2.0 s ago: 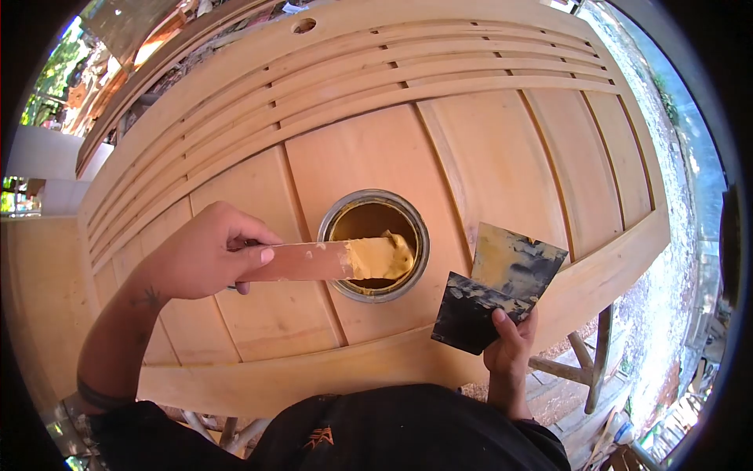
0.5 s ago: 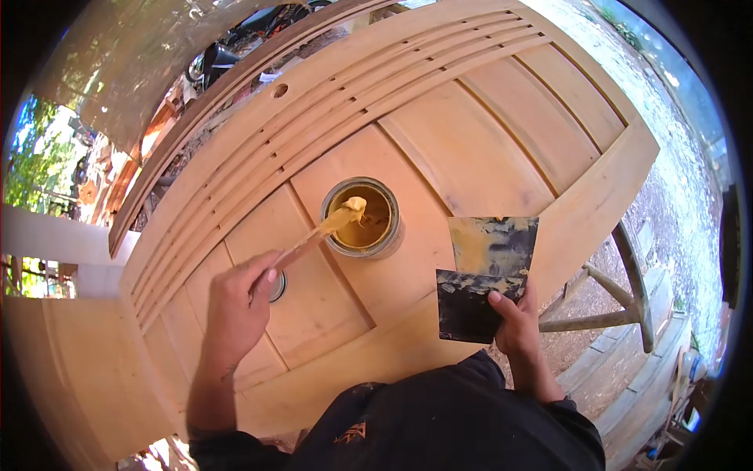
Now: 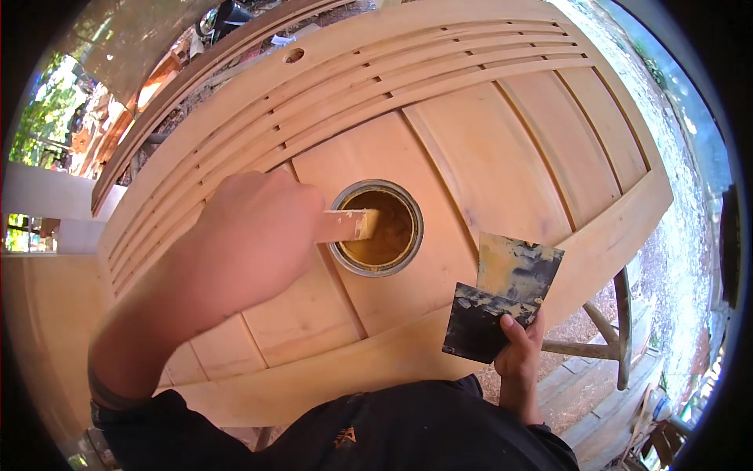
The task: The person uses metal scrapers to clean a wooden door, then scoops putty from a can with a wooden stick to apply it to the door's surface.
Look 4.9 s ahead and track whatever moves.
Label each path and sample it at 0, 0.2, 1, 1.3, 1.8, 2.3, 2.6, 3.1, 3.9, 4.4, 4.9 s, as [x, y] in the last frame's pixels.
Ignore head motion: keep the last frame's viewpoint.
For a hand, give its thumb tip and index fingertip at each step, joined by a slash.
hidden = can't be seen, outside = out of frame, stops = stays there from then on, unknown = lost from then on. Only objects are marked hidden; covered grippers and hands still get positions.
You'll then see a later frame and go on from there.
wooden stick: [329, 226] [321, 235] [342, 245] [335, 246] [315, 265] [320, 259] [317, 250] [308, 218] [310, 232] [316, 234] [321, 232]
putty-stained metal scraper: [518, 272] [517, 271] [512, 271] [517, 272] [513, 272] [515, 277] [516, 282] [517, 284] [522, 290] stops
dark metal scraper: [482, 324] [481, 324] [478, 329] [480, 325] [478, 328] [482, 334] [483, 338] stops
left hand: [297, 222]/[297, 220] [297, 224]/[299, 229] [311, 240]/[308, 238] [298, 244]/[298, 256] [276, 275]/[285, 279] [296, 290]/[296, 267] [296, 288]/[295, 264] [282, 262]/[279, 235] [295, 252]/[306, 234] [300, 253]/[315, 241] [304, 250]/[318, 243]
right hand: [506, 318]/[519, 286] [504, 317]/[517, 286] [501, 321]/[515, 285] [504, 321]/[518, 287] [501, 322]/[516, 286] [504, 327]/[516, 288] [505, 330]/[518, 294] stops

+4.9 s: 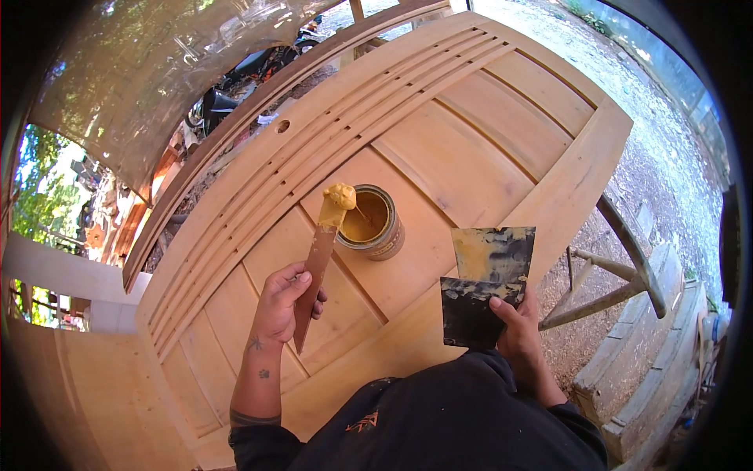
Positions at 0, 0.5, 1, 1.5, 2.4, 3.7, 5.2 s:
wooden stick: [319, 259] [320, 261] [323, 261] [322, 261] [317, 260] [346, 282] [305, 303]
putty-stained metal scraper: [493, 259] [494, 259] [495, 257] [496, 259] [498, 256] [488, 255] [406, 276]
dark metal scraper: [478, 312] [478, 312] [480, 311] [481, 313] [483, 310] [484, 318] [460, 327]
left hand: [308, 273]/[319, 268] [309, 274]/[322, 271] [315, 272]/[321, 269] [313, 273]/[321, 268] [309, 270]/[317, 265] [335, 294]/[344, 290] [276, 325]/[293, 305]
right hand: [492, 299]/[499, 269] [494, 301]/[501, 270] [496, 299]/[500, 269] [497, 299]/[503, 270] [498, 297]/[505, 266] [500, 296]/[501, 263] [458, 306]/[420, 250]

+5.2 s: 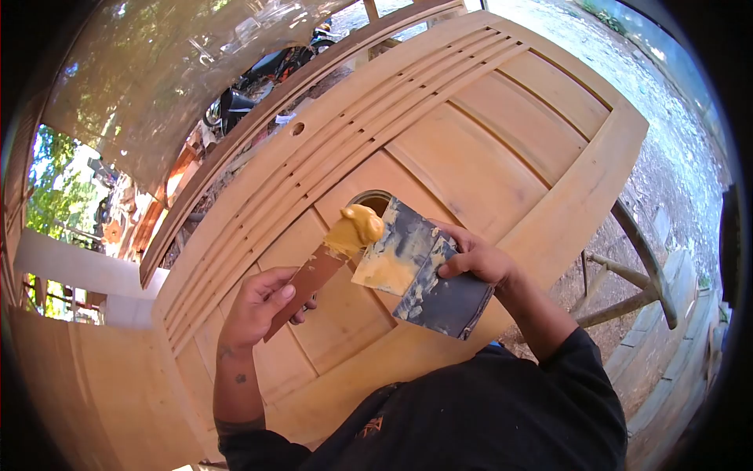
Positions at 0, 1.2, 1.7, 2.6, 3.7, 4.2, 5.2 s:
wooden stick: [318, 270] [315, 296] [306, 301] [307, 322] [331, 348] [315, 330] [327, 348]
putty-stained metal scraper: [400, 251] [395, 302] [388, 304] [389, 306] [390, 339] [404, 350] [395, 346]
dark metal scraper: [445, 294] [432, 336] [432, 344] [426, 353] [434, 373] [445, 380] [436, 376]
left hand: [294, 286]/[307, 272] [288, 321]/[296, 304] [282, 311]/[278, 296] [279, 339]/[294, 331] [319, 376]/[318, 334] [308, 352]/[303, 324] [302, 359]/[317, 353]
right hand: [441, 274]/[412, 231] [432, 326]/[401, 267] [432, 329]/[392, 269] [430, 336]/[400, 276] [434, 362]/[395, 298] [448, 369]/[406, 308] [435, 369]/[402, 313]

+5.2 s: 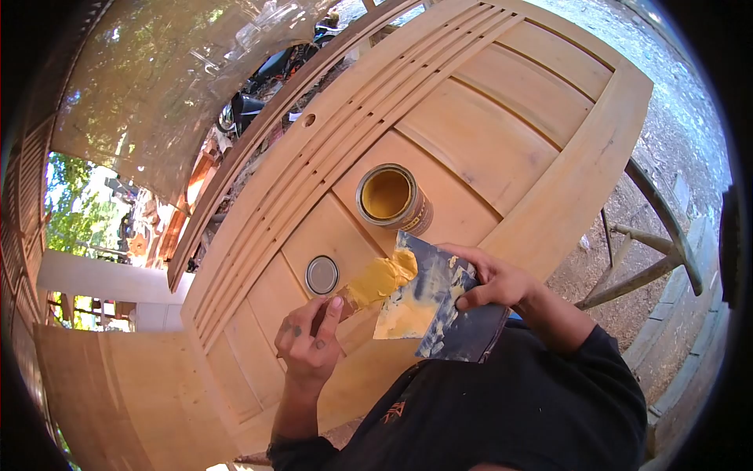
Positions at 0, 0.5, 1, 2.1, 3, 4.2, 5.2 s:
wooden stick: [351, 298] [318, 290] [349, 297] [352, 282] [349, 287] [362, 300] [370, 298]
dark metal scraper: [462, 318] [463, 319] [458, 326] [466, 335] [473, 336] [455, 333] [461, 336]
left hand: [326, 314]/[339, 299] [320, 310]/[305, 281] [339, 294]/[329, 294] [344, 299]/[339, 274] [356, 297]/[333, 283] [347, 308]/[350, 290] [365, 309]/[365, 281]
right hand: [460, 309]/[422, 256] [464, 310]/[428, 252] [458, 308]/[423, 252] [463, 318]/[419, 260] [472, 323]/[425, 262] [456, 318]/[420, 263] [461, 321]/[426, 267]

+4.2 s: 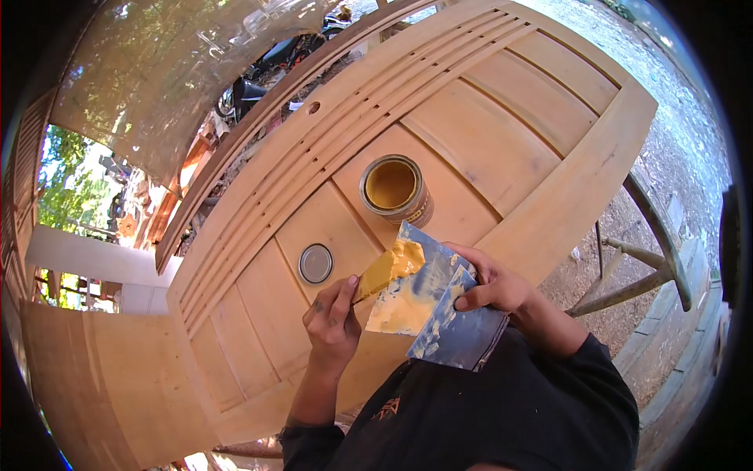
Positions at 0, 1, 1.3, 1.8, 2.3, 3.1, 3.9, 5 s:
wooden stick: [362, 287] [370, 286] [350, 271] [371, 282] [315, 255] [369, 196] [384, 181] [320, 170]
putty can: [395, 191] [395, 191] [395, 191] [395, 191] [395, 191] [397, 214] hidden [343, 188]
round metal can lid: [315, 263] [315, 263] [315, 263] [315, 263] [319, 263] [394, 198] hidden [333, 178]
putty-stained metal scraper: [413, 283] [418, 289] [424, 279] [424, 286] [463, 274] [510, 223] [501, 215] [510, 207]
dark metal scraper: [456, 325] [462, 329] [464, 322] [466, 326] [491, 318] [529, 275] [518, 259] [527, 250]
left hand: [346, 295]/[352, 276] [363, 298]/[367, 268] [352, 292]/[341, 263] [359, 290]/[374, 268] [337, 264]/[322, 265] [412, 209]/[378, 182] [430, 194]/[385, 157] [354, 187]/[312, 140]
right hand: [459, 309]/[425, 253] [464, 313]/[430, 258] [468, 307]/[435, 252] [471, 312]/[435, 255] [497, 299]/[476, 247] [533, 256]/[523, 214] [512, 267]/[515, 227] [535, 232]/[520, 197]

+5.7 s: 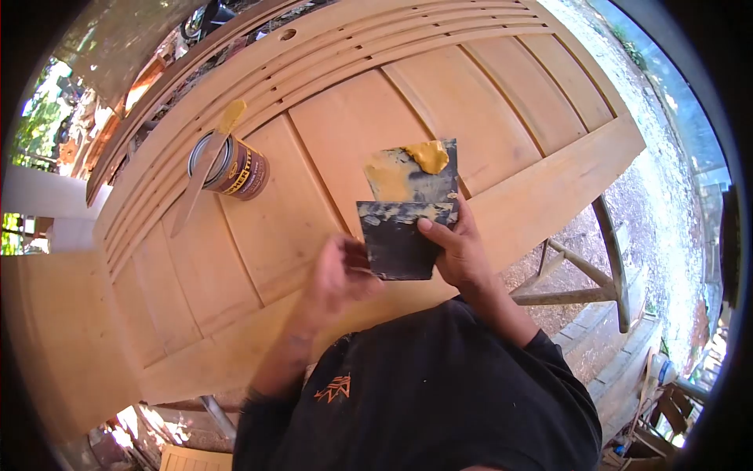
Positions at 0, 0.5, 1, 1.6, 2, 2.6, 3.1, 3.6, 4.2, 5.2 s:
putty-stained metal scraper: [413, 177] [385, 209] [413, 206] [435, 161] [429, 165] [386, 203] [375, 243] [375, 206] [458, 138] [473, 157]
dark metal scraper: [404, 239] [300, 275] [252, 287] [324, 227] [330, 232] [305, 231] [271, 279] [291, 242] [254, 243] [226, 253]
left hand: [375, 276]/[363, 247] [281, 288]/[287, 255] [246, 307]/[249, 277] [333, 246]/[341, 219] [337, 251]/[351, 229] [310, 244]/[308, 213] [278, 284]/[274, 262] [291, 270]/[301, 242] [251, 262]/[265, 237] [222, 261]/[229, 243]
right hand: [421, 219]/[428, 180] [402, 232]/[399, 202] [420, 220]/[430, 193] [443, 165]/[451, 149] [439, 167]/[446, 150] [409, 196]/[397, 190] [401, 233]/[383, 226] [398, 191]/[385, 180] [471, 131]/[454, 123] [465, 152]/[466, 139]

